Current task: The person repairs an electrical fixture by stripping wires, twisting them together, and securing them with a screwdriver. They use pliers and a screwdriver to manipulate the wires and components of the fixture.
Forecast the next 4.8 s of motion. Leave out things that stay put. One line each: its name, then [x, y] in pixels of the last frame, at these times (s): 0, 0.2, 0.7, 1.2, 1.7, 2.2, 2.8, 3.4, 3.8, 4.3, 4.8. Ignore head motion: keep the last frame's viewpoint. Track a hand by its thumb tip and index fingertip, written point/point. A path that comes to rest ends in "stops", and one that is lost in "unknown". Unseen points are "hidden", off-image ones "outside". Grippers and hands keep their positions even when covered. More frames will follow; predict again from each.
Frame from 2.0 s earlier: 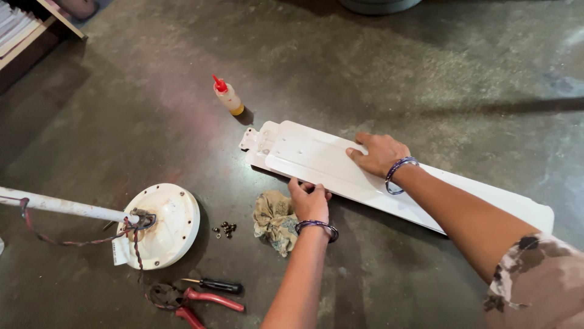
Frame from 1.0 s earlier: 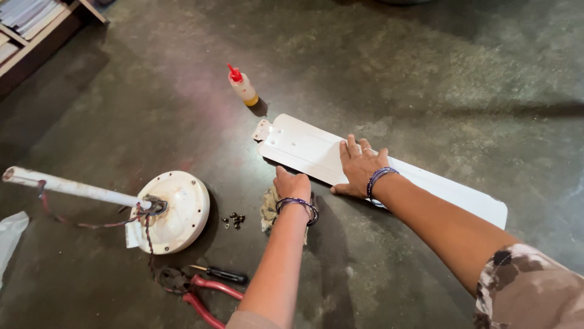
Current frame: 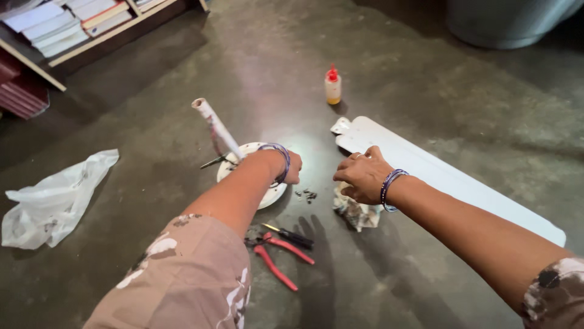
white fan motor with downrod and wires: [245, 164] [245, 164] [245, 164] [246, 171] [243, 175] [234, 175] [229, 178] [228, 177] [232, 178] stops
black-handled screwdriver: [291, 237] [291, 237] [276, 227] [279, 227] [280, 219] [300, 208] [281, 204] [277, 224] [275, 229] stops
red-handled pliers: [269, 249] [269, 249] [269, 249] [269, 249] [269, 249] [269, 249] [269, 249] [269, 249] [255, 249] [274, 240] [264, 241]
left hand: [291, 180]/[293, 176] [284, 193]/[288, 189] [247, 190]/[249, 198] [238, 153]/[247, 145] [242, 160]/[249, 159] [230, 162]/[243, 153] [230, 164]/[234, 167] [217, 164]/[234, 150] [232, 167]/[241, 155] [238, 166]/[239, 159] [241, 164]/[246, 150]
right hand: [346, 196]/[339, 183] [322, 194]/[318, 188] [294, 235]/[302, 224] [293, 234]/[305, 227] [290, 225]/[306, 223] [311, 210]/[320, 209] [293, 208]/[299, 202] [286, 225]/[295, 218] [254, 273]/[269, 242] [272, 250]/[283, 251] [270, 256]/[264, 246]

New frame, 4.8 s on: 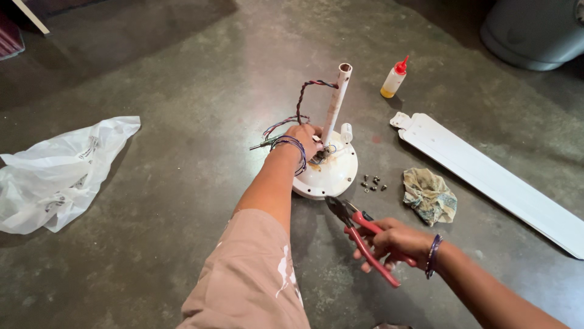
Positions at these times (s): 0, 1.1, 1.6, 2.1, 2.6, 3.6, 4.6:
red-handled pliers: [360, 230] [350, 189] [345, 187] stops
left hand: [322, 147]/[324, 132] [316, 145]/[321, 135] [321, 145]/[325, 133] [336, 135]/[329, 125] [333, 138]/[328, 131] stops
right hand: [377, 246]/[353, 235] [369, 212]/[337, 193] [363, 209]/[334, 188] [353, 204]/[323, 190] [351, 209]/[327, 191] [360, 211]/[330, 195] [356, 215]/[320, 195]

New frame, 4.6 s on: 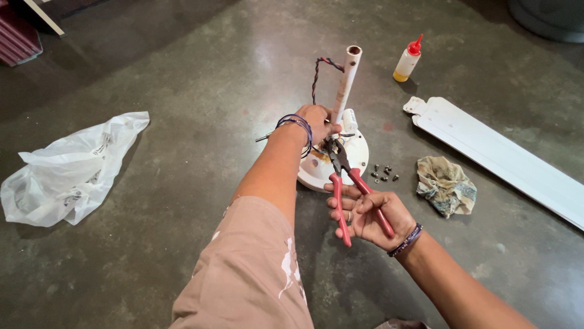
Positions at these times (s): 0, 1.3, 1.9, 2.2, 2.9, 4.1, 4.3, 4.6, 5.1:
red-handled pliers: [349, 180] [349, 178] [350, 179] [352, 182] [360, 180] [359, 174] [357, 172] [354, 177] [394, 187]
left hand: [339, 129]/[335, 123] [342, 130]/[337, 125] [341, 129]/[335, 125] [344, 131]/[334, 127] [345, 132]/[329, 133] [352, 122]/[336, 123] [354, 118]/[335, 124] [360, 116]/[339, 132] [341, 133]/[329, 123]
right hand: [363, 208]/[326, 187] [365, 204]/[328, 184] [361, 208]/[331, 182] [357, 208]/[343, 190] [364, 206]/[354, 203] [364, 179]/[356, 173] [357, 187]/[353, 185] [351, 199]/[348, 196] [398, 210]/[399, 194]

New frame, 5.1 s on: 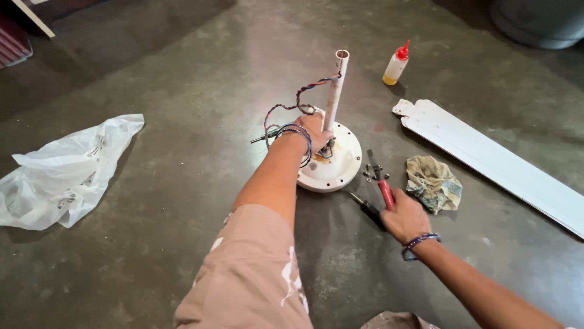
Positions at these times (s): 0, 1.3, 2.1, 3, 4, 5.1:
white fan motor with downrod and wires: [326, 154] [316, 153] [316, 153] [316, 153] [306, 156] [306, 154]
red-handled pliers: [384, 186] [421, 195] stops
dirty crumpled rag: [433, 184] [456, 165] [318, 151] [312, 158] [332, 137] [342, 146]
left hand: [332, 136]/[321, 126] [452, 164]/[439, 146] [318, 162]/[299, 145] [306, 169]/[301, 149] [339, 158]/[336, 137] [334, 135]/[321, 127]
right hand: [388, 209]/[389, 193] [445, 177]/[451, 167] [340, 173]/[331, 144] [325, 179]/[324, 155] [348, 158]/[345, 146] [355, 154]/[345, 142]

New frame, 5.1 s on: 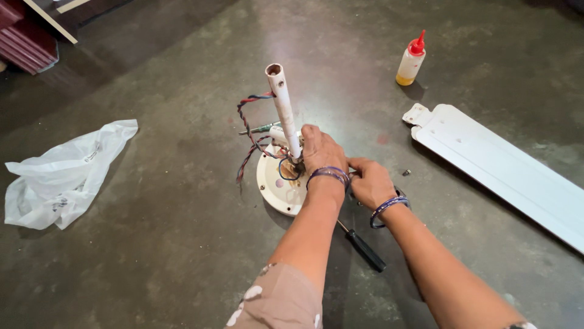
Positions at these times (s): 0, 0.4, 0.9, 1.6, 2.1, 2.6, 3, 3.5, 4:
black-handled screwdriver: [360, 245] [360, 245] [360, 245] [369, 209] [325, 201] [327, 210] [337, 262] stops
dirty crumpled rag: [321, 172] [322, 178] [268, 184] [311, 252] stops
left hand: [332, 151]/[320, 141] [331, 202]/[339, 178] [273, 196]/[267, 171] [285, 193]/[275, 180] [289, 166]/[287, 150] [288, 171]/[283, 162] [290, 170]/[289, 168] [291, 186]/[292, 178] [297, 167]/[287, 171]
right hand: [353, 175]/[345, 160] [356, 183]/[338, 162] [352, 190]/[354, 180] [367, 208]/[365, 198] [331, 204]/[325, 189] [330, 215]/[329, 200] [325, 197]/[334, 188] [296, 177]/[302, 172] [310, 168]/[313, 170]

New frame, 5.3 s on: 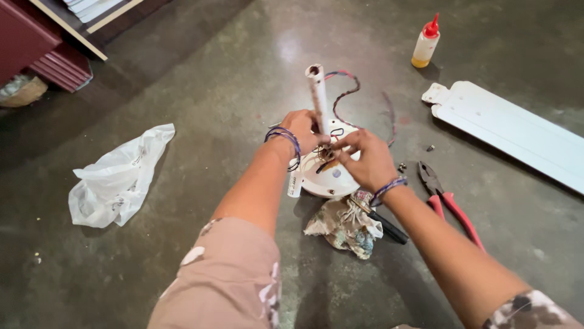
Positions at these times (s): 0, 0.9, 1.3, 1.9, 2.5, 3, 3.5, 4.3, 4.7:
white fan motor with downrod and wires: [330, 158] [330, 158] [333, 159] [333, 160] [335, 159] [334, 158] [330, 158] [322, 154] [311, 144]
left hand: [326, 142]/[321, 132] [325, 152]/[328, 135] [327, 151]/[332, 139] [324, 152]/[341, 137] [320, 146]/[338, 137] [326, 149]/[337, 137] [338, 131]/[328, 125] [293, 91]/[290, 104] [272, 85]/[279, 94]
right hand: [336, 155]/[335, 146] [343, 171]/[350, 150] [350, 175]/[352, 151] [351, 172]/[351, 147] [349, 161]/[352, 154] [344, 165]/[350, 156] [353, 172]/[354, 173] [339, 157]/[355, 168] [323, 138]/[342, 151]

